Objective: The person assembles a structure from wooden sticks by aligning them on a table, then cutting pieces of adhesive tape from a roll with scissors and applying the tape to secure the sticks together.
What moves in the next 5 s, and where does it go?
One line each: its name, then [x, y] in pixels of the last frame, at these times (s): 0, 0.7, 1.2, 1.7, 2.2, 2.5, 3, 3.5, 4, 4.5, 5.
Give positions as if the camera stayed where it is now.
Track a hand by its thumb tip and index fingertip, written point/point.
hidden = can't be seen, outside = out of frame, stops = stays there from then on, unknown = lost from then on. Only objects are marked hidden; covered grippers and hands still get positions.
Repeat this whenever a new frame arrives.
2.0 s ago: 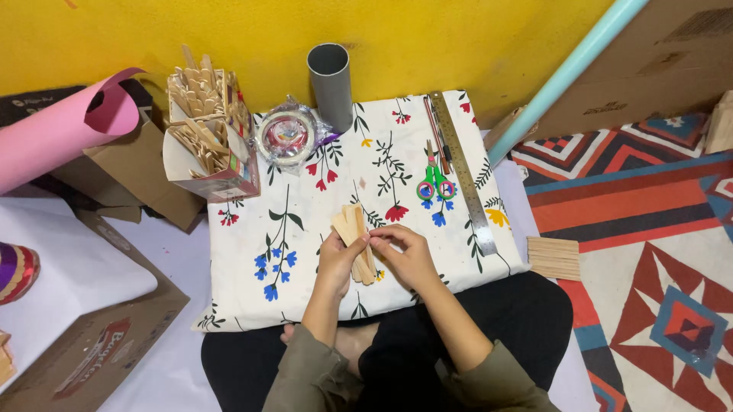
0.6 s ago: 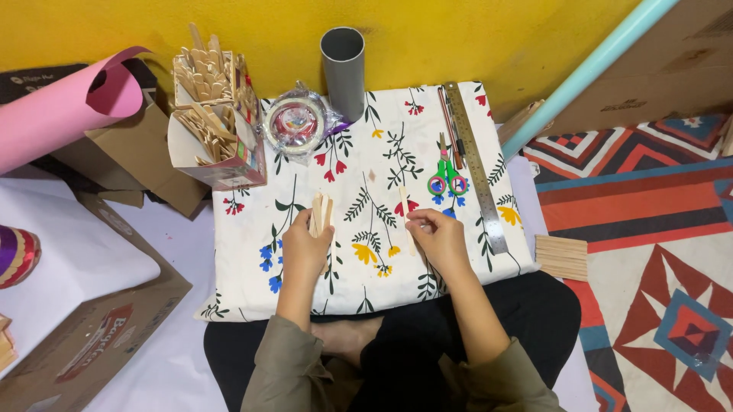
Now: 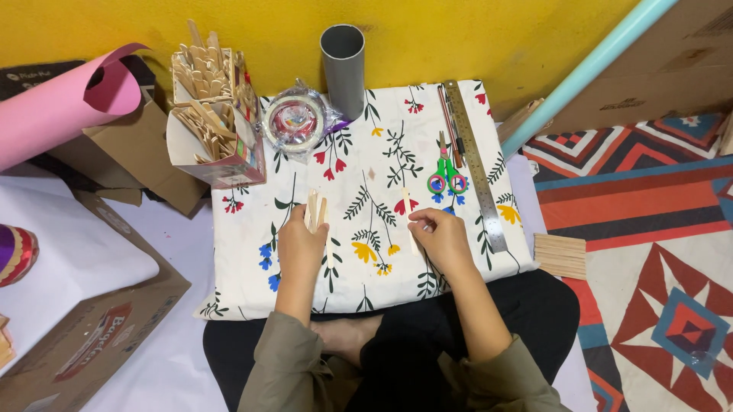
bundle of wooden sticks: [315, 216] [346, 265] [289, 255] [304, 224] [322, 219] [328, 231] [329, 229] [329, 227] [324, 225] [329, 226] [297, 241]
pale wooden stick: [324, 217] [327, 226] [327, 226] [327, 226] [334, 224] [332, 208] [333, 230] stops
darker wooden stick: hidden [371, 252] [367, 225] stops
left hand: [321, 228]/[305, 209] [362, 248]/[357, 251] [287, 233]/[297, 229] [320, 234]/[307, 229] [333, 232]/[320, 224] [325, 250]/[332, 226] [336, 250]/[337, 216] [337, 253]/[337, 216] [338, 247]/[331, 208] [338, 249]/[336, 209] [295, 216]/[304, 224]
right hand: [413, 230]/[410, 221] [369, 271]/[371, 261] [368, 233]/[370, 224] [414, 221]/[416, 213] [392, 229]/[397, 209] [352, 238]/[355, 205] [356, 241]/[361, 206] [360, 238]/[361, 208] [389, 216]/[394, 190] [395, 226]/[397, 200] [414, 213]/[416, 203]

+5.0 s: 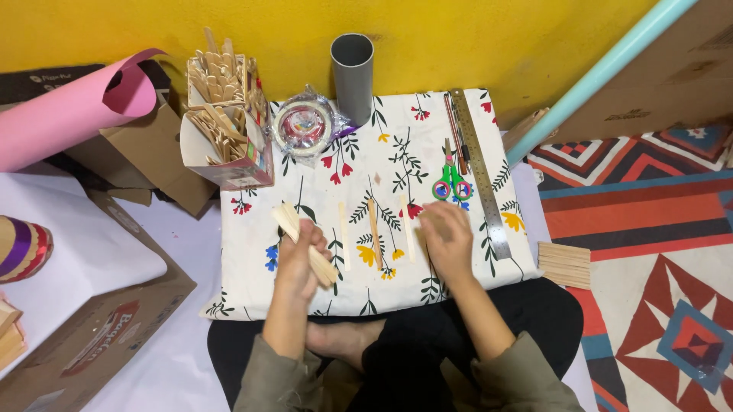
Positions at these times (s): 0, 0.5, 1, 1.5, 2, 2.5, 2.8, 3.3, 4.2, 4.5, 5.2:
bundle of wooden sticks: [305, 244] [352, 265] [285, 218] [279, 233] stops
pale wooden stick: hidden hidden [420, 210] [375, 200] [369, 202] [370, 202] [368, 202] stops
left hand: [303, 219]/[312, 227] [375, 249]/[361, 252] [295, 219]/[280, 212] [338, 218]/[337, 209] [346, 219]/[344, 207] [345, 219]/[346, 209] [358, 218]/[343, 208] [375, 227]/[343, 209] [375, 226]/[345, 205] [376, 224]/[346, 204] [377, 224]/[355, 205]
right hand: [421, 218]/[422, 208] [375, 272]/[374, 266] [447, 216]/[437, 211] [390, 203]/[390, 195] [382, 204]/[381, 196] [390, 202]/[389, 195] [388, 201]/[388, 197] [386, 199]/[386, 196] [388, 192]/[383, 194] [391, 193]/[386, 195] [393, 197]/[386, 196]

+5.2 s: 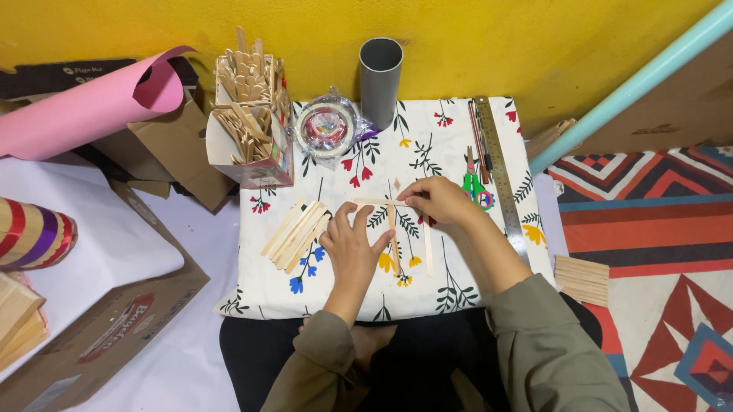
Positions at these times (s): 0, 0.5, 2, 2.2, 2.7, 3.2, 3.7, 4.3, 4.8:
left hand: [392, 230]/[371, 210] [396, 231]/[382, 223] [362, 217]/[361, 210] [362, 216]/[362, 210] [363, 217]/[360, 209] [364, 241]/[352, 224] [368, 228]/[359, 204] [401, 233]/[387, 209] [396, 239]/[390, 210]
right hand: [409, 204]/[403, 202] [414, 203]/[407, 200] [388, 239]/[404, 245] [396, 242]/[409, 250] [414, 233]/[431, 240] [430, 230]/[441, 239] [415, 224]/[430, 226] [416, 219]/[421, 201] [417, 221]/[418, 206]

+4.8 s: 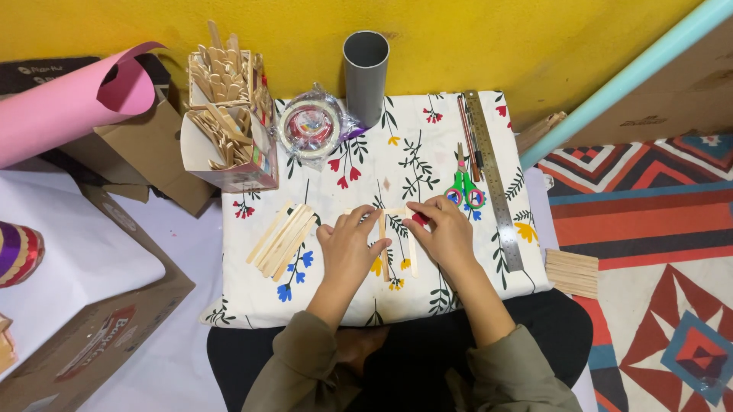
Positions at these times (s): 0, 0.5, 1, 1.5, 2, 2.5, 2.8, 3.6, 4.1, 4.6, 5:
left hand: [386, 244]/[379, 214] [354, 222]/[356, 205] [353, 230]/[353, 211] [354, 227]/[359, 212] [355, 227]/[360, 212] [355, 227]/[361, 212] [355, 227]/[361, 213] [356, 228]/[361, 213] [354, 227]/[359, 211] [347, 244]/[343, 230] [348, 248]/[348, 233]
right hand: [407, 225]/[408, 209] [407, 225]/[409, 209] [406, 225]/[409, 208] [411, 223]/[418, 210] [413, 224]/[415, 211] [415, 221]/[415, 210] [414, 219]/[414, 211] [420, 228]/[417, 211] [423, 236]/[424, 221] [411, 242]/[417, 226] [409, 242]/[413, 228]

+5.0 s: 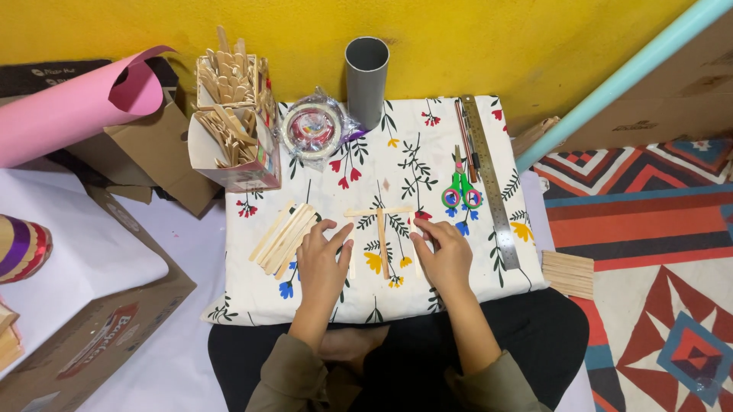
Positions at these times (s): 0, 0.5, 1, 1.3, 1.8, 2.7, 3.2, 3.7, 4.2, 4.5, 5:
pale wooden stick: [379, 212] [359, 212] [357, 209] [381, 210] stops
white tape roll: [312, 129] [312, 129] [312, 129] [312, 129] [312, 129] [323, 122] [393, 293] [417, 311] [410, 316] [400, 305] [386, 311]
clear plastic wrapper: [316, 127] [316, 127] [316, 127] [316, 127] [316, 127] [330, 120] [396, 290] [413, 308] [411, 315] [400, 306] [401, 314]
left hand: [351, 242]/[351, 227] [353, 243]/[353, 229] [352, 243]/[352, 229] [350, 242]/[351, 226] [359, 259]/[350, 240] [300, 126]/[300, 113] [354, 283]/[354, 276] [412, 317]/[388, 264] [417, 300]/[421, 294] [384, 272]/[386, 274] [363, 259]/[363, 258]
right hand: [410, 236]/[414, 222] [361, 217]/[361, 210] [361, 214]/[363, 209] [422, 207]/[423, 196] [430, 222]/[428, 211] [464, 256]/[463, 247] [440, 276]/[430, 266] [436, 297]/[430, 291] [423, 300]/[424, 296] [424, 327]/[430, 325] [446, 314]/[449, 310]

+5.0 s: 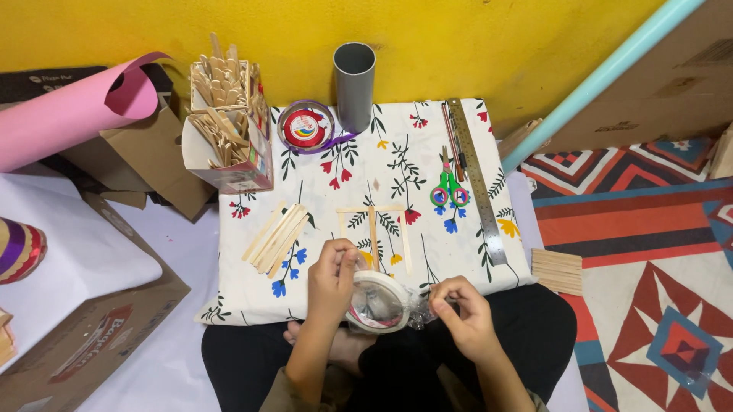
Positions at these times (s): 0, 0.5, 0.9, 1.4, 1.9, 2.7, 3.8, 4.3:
white tape roll: [377, 302] [405, 304] [448, 271] [484, 258] [453, 249] [421, 254] [411, 251] [404, 282]
clear plastic wrapper: [391, 303] [395, 314] [412, 313] [148, 257] [181, 227] [212, 235] stops
left hand: [354, 252]/[354, 252] [374, 275]/[367, 272] [388, 284]/[385, 284] [131, 277]/[132, 272] [174, 247]/[159, 252] [390, 252]/[395, 237] [411, 288]/[409, 277] [402, 301]/[402, 281]
right hand: [434, 304]/[438, 300] [415, 299]/[410, 284] [474, 266]/[460, 264] [505, 244]/[491, 238] [480, 238]/[470, 231] [429, 267]/[442, 240] [437, 253]/[424, 239] [416, 291]/[418, 275]

